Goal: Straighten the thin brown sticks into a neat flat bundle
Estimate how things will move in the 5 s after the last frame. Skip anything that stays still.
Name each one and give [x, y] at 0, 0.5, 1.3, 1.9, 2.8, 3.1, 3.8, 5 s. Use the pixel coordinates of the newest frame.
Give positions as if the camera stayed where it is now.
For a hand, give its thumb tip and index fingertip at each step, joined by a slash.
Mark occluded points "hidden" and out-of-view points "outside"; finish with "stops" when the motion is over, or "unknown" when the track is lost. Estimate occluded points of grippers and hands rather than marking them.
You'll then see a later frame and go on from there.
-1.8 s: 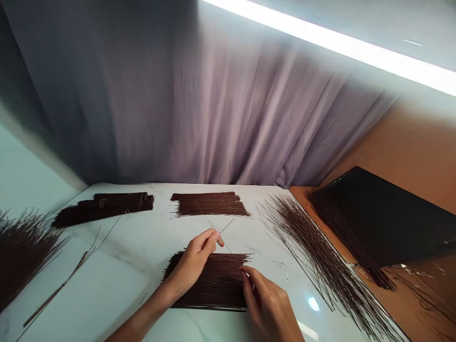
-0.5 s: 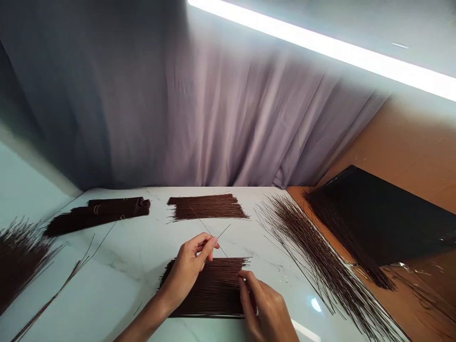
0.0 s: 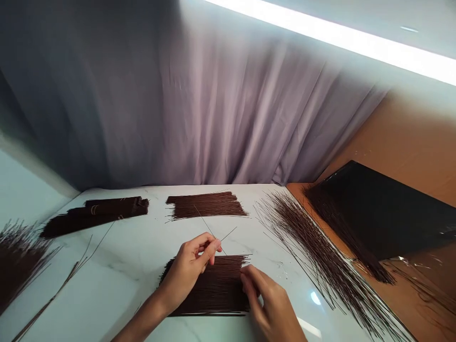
pair of thin brown sticks: [218, 243] [219, 243] [229, 262] [220, 249] [217, 249] [214, 254] [221, 247] hidden
left hand: [220, 241]/[220, 257] [224, 242]/[221, 261] [233, 264]/[227, 288] [219, 246]/[220, 265] [218, 248]/[216, 262] [223, 252]/[219, 269] [213, 252]/[210, 266] [208, 208]/[208, 201]
right hand: [246, 276]/[243, 285] [245, 287]/[237, 293] [246, 234]/[240, 242] [249, 247]/[246, 251] [245, 230]/[238, 222] [224, 230]/[198, 225] [261, 228]/[254, 214] [278, 239]/[278, 241]

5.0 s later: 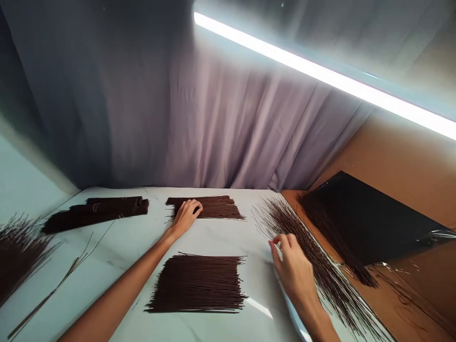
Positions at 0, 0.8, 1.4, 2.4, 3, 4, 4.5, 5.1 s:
pair of thin brown sticks: hidden hidden hidden [210, 238] [207, 237] [208, 239] [221, 260] [216, 254]
left hand: [207, 210]/[206, 203] [205, 263]/[204, 270] [206, 253]/[206, 261] [210, 246]/[215, 253] [209, 238]/[210, 251] [210, 237]/[212, 253] [228, 273]/[217, 297] [223, 257]/[214, 280]
right hand: [271, 241]/[272, 244] [216, 213]/[216, 204] [233, 213]/[227, 215] [239, 264]/[236, 266] [236, 265]/[230, 266] [233, 268]/[227, 271] [240, 242]/[232, 250] [241, 259]/[233, 268]

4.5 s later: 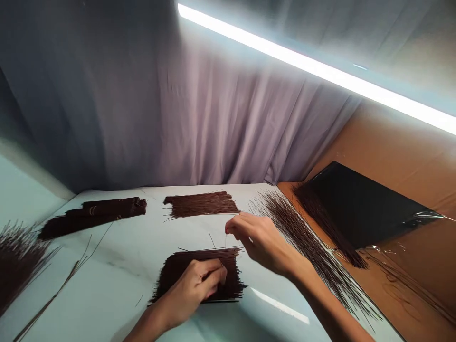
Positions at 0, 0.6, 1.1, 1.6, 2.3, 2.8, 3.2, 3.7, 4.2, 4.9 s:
pair of thin brown sticks: [219, 255] [215, 249] [215, 251] [205, 261] [198, 263] [204, 255] [205, 258] [207, 255] [220, 243] [300, 254]
left hand: [226, 267]/[218, 289] [221, 251]/[214, 273] [222, 255]/[216, 275] [206, 251]/[209, 275] [207, 261]/[203, 274] [203, 260]/[198, 272] [201, 259]/[197, 273] [203, 261]/[197, 274] [219, 234]/[222, 243] [207, 210]/[207, 202]
right hand: [237, 236]/[230, 244] [239, 252]/[231, 261] [239, 259]/[233, 270] [235, 257]/[235, 265] [225, 242]/[216, 241] [223, 242]/[217, 245] [237, 250]/[236, 255] [237, 236]/[230, 230] [221, 268]/[216, 280] [301, 255]/[302, 254]

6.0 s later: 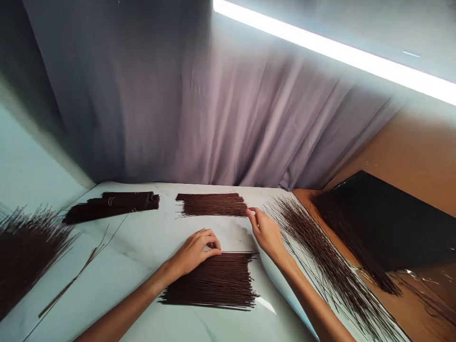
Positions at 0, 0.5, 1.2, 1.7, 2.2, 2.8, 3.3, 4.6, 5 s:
pair of thin brown sticks: [221, 251] [223, 245] [221, 240] [219, 243] [216, 242] [220, 243] [221, 241] [224, 244] [228, 253]
left hand: [222, 252]/[218, 254] [216, 243]/[217, 253] [222, 240]/[221, 251] [220, 242]/[218, 255] [219, 242]/[218, 256] [220, 244]/[223, 255] [224, 240]/[225, 253] [226, 242]/[225, 261] [232, 260]/[224, 284]
right hand: [247, 212]/[248, 212] [266, 234]/[260, 236] [243, 265]/[236, 264] [243, 267]/[235, 265] [241, 269]/[232, 263] [241, 267]/[231, 260] [248, 268]/[233, 257] [240, 262]/[232, 269] [248, 273]/[240, 282]

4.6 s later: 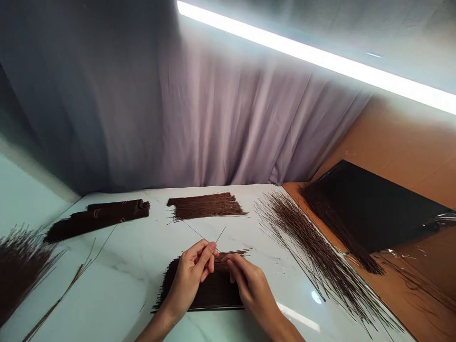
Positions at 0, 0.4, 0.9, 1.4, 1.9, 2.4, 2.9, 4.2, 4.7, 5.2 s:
pair of thin brown sticks: [215, 245] [218, 254] [210, 265] [207, 261] [207, 256] [203, 263] [201, 258] [206, 263] stops
left hand: [216, 243]/[217, 263] [222, 261]/[215, 286] [217, 266]/[216, 288] [216, 263]/[212, 285] [214, 259]/[207, 285] [200, 251]/[207, 275] [211, 262]/[207, 271] [206, 261]/[203, 275] [204, 265]/[200, 278] [205, 267]/[199, 280]
right hand: [232, 262]/[225, 270] [237, 272]/[231, 282] [232, 298]/[230, 315] [235, 290]/[228, 303] [236, 279]/[230, 294] [244, 269]/[237, 279] [243, 246]/[240, 255] [228, 253]/[223, 254] [225, 257]/[219, 264] [222, 253]/[215, 259]

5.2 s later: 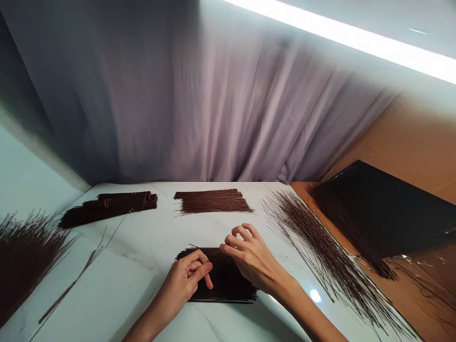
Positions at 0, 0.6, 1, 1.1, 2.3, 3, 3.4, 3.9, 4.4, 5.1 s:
pair of thin brown sticks: [214, 256] [228, 263] [231, 266] [231, 270] [229, 255] [323, 260] hidden hidden hidden hidden
left hand: [214, 260]/[207, 272] [218, 263]/[210, 275] [223, 271]/[215, 284] [225, 273]/[216, 286] [234, 258]/[231, 262] [217, 201]/[217, 193] [220, 206]/[221, 204] [226, 260]/[228, 264] [207, 253]/[215, 262] [207, 248]/[209, 259]
right hand: [230, 248]/[223, 253] [250, 248]/[242, 253] [253, 243]/[245, 252] [252, 242]/[244, 245] [230, 290]/[218, 277] [327, 261]/[324, 266] [243, 268]/[241, 263] [244, 256]/[237, 262] [224, 207]/[224, 202] [221, 209]/[220, 201]

